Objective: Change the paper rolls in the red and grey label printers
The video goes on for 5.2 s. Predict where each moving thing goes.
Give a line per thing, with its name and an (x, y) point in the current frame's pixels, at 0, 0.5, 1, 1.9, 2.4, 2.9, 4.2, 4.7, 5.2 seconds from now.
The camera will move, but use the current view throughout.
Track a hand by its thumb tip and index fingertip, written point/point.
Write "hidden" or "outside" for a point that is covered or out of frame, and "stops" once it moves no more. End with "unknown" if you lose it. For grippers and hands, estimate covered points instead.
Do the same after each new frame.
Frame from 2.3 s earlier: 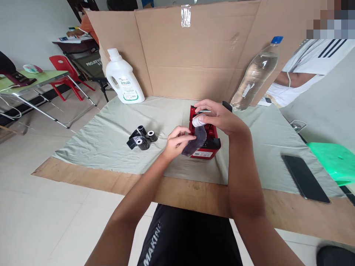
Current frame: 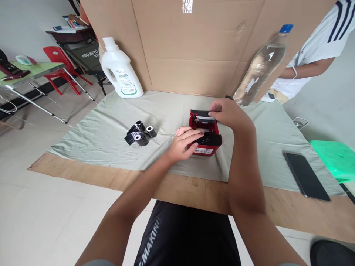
red label printer: (205, 137) (204, 137) (204, 135) (203, 126) (200, 105) stops
grey label printer: (229, 98) (229, 98) (229, 98) (229, 98) (229, 98) (230, 108) (201, 147) stops
left hand: (197, 143)/(204, 135) (193, 135)/(198, 132) (192, 129)/(192, 116) unknown
right hand: (210, 114)/(207, 114) (213, 128)/(210, 120) (210, 128)/(209, 121) (205, 139)/(216, 118) (201, 113)/(207, 98) (217, 118)/(236, 108) (197, 156)/(217, 137) (197, 156)/(216, 138) (196, 157)/(213, 139)

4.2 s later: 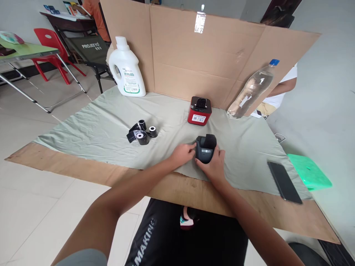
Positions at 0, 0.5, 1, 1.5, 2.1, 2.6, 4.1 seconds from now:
black paper roll: hidden hidden hidden (204, 142) (204, 141) (205, 133) (191, 134)
left hand: (192, 151)/(197, 144) (192, 148)/(198, 139) (193, 144)/(197, 135) (192, 144)/(195, 134) (195, 151)/(206, 152) (194, 140)/(198, 136) (190, 134)/(188, 129)
right hand: (196, 159)/(215, 143) (196, 159)/(214, 144) (195, 160)/(211, 144) (209, 155)/(208, 151) (208, 140)/(206, 142) (210, 138)/(208, 134) (191, 131)/(191, 128)

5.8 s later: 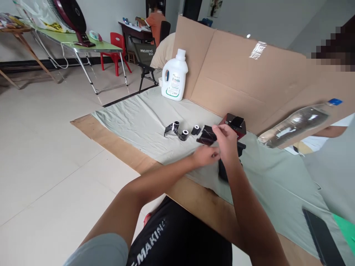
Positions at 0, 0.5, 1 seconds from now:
black paper roll: (208, 134) (226, 153) (223, 157)
left hand: (217, 155)/(213, 156) (223, 156)/(225, 146) (224, 154)/(215, 156)
right hand: (213, 126)/(215, 132) (228, 142)/(227, 148) (226, 166)/(223, 144)

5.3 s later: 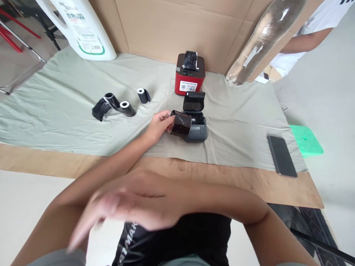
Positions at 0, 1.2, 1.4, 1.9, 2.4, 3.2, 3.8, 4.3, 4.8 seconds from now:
black paper roll: (180, 123) (183, 118) (184, 119) (186, 123) (173, 118) (188, 111) (191, 109) (199, 120) hidden
left hand: (177, 116)/(171, 123) (182, 119)/(171, 127) (185, 123)/(173, 127) (186, 129)/(181, 124) (182, 121)/(178, 109) (203, 118)/(200, 112) (192, 114)/(191, 113) (203, 153)/(207, 142) (202, 143)/(204, 144)
right hand: (112, 208)/(107, 200) (192, 125)/(195, 109) (188, 128)/(188, 116) (192, 127)/(190, 120) (212, 119)/(217, 104) (221, 114)/(225, 108) (219, 113)/(221, 108) (211, 110)/(210, 98) (207, 109)/(204, 97)

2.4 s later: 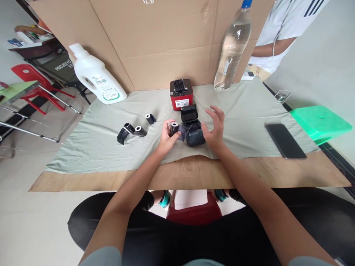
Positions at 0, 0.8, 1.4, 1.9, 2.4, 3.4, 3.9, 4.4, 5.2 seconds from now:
grey label printer: (194, 132) (194, 132) (194, 132) (195, 128) (195, 129) (195, 134) (195, 133) (199, 127) (201, 88)
black paper roll: (174, 129) (185, 122) (188, 120) (195, 126) hidden hidden hidden hidden hidden
left hand: (181, 130)/(176, 122) (198, 124)/(195, 120) (189, 123)/(189, 123) (204, 152)/(206, 142) (202, 144)/(205, 145) (189, 128)/(185, 119) (189, 128)/(186, 121) (191, 130)/(190, 122) (213, 162)/(219, 148)
right hand: (204, 123)/(204, 111) (215, 117)/(217, 112) (213, 117)/(214, 112) (203, 117)/(200, 108) (199, 117)/(196, 108) (202, 129)/(198, 119) (198, 131)/(203, 130) (194, 135)/(209, 116) (195, 96)/(211, 82)

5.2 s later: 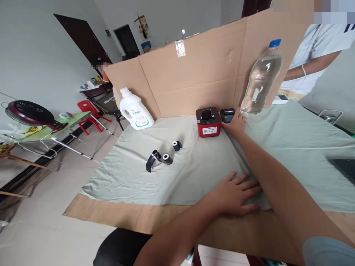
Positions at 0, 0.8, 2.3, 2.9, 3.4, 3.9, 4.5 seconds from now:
red label printer: (209, 123) (208, 124) (221, 162) stops
left hand: (261, 211)/(264, 189) (204, 133)/(199, 118) (206, 189)/(211, 173) (206, 186)/(209, 170) (207, 182)/(210, 171) (215, 188)/(216, 170) (213, 182)/(211, 166)
right hand: (221, 123)/(238, 110) (207, 132)/(214, 115) (221, 182)/(234, 154) (221, 183)/(231, 156) (222, 182)/(231, 155) (220, 183)/(233, 151) (221, 182)/(233, 150)

